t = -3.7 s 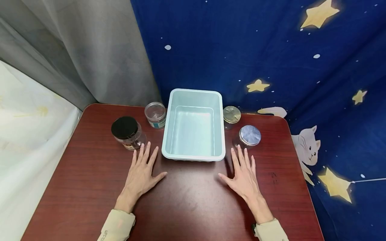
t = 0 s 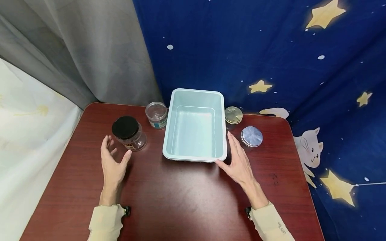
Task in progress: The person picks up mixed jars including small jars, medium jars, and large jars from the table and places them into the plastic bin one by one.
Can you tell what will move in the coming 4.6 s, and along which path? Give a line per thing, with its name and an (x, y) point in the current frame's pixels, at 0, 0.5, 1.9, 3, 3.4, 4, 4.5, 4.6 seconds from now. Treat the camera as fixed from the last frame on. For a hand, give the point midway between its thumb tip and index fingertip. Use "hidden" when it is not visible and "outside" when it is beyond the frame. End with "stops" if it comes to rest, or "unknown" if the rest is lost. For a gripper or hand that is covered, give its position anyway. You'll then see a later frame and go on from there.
left hand: (115, 144) (117, 138) (124, 129) (125, 131) (126, 131) (125, 127) stops

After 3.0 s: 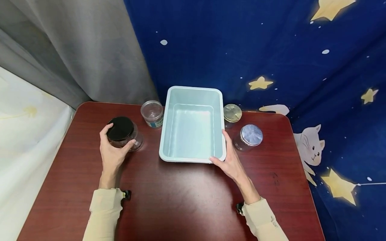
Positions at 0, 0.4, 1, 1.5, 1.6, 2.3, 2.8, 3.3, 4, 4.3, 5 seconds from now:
large clear jar with black lid: (125, 134) (125, 134) (127, 133) (127, 133) (127, 132) (126, 132) (127, 132) (131, 125) (137, 121) (140, 118) (148, 112)
left hand: (119, 132) (119, 133) (119, 129) (118, 128) (118, 127) (119, 125) (122, 124) (126, 118) (134, 116) (138, 114) (147, 108)

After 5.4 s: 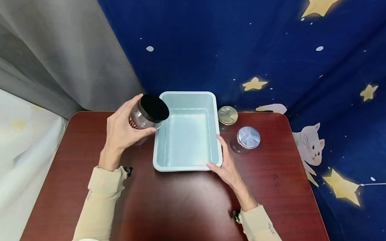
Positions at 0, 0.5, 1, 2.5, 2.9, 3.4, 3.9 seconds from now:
large clear jar with black lid: (146, 117) (152, 113) (160, 109) (180, 101) (184, 105) (187, 108) (190, 109)
left hand: (145, 113) (151, 109) (160, 105) (187, 100) (193, 104) (198, 106) (202, 106)

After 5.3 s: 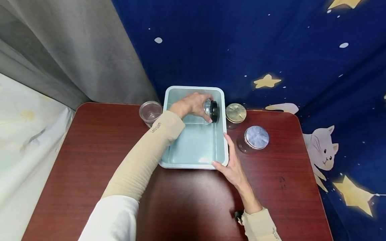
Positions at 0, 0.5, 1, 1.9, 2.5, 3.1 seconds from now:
left hand: (209, 111) (207, 112) (206, 114) (207, 114) (207, 110) (206, 99)

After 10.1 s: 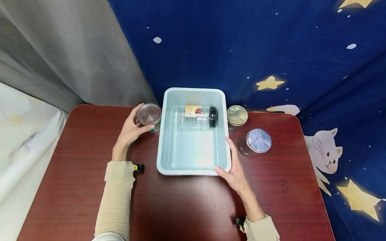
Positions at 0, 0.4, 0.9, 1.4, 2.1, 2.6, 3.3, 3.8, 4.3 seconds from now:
clear jar with transparent lid and teal label: (150, 118) (149, 118) (148, 119) (142, 118) (141, 117) (141, 113) (142, 110) (149, 111) (158, 113)
left hand: (144, 115) (145, 116) (143, 114) (137, 110) (134, 106) (135, 103) (136, 99) (145, 100) (152, 100)

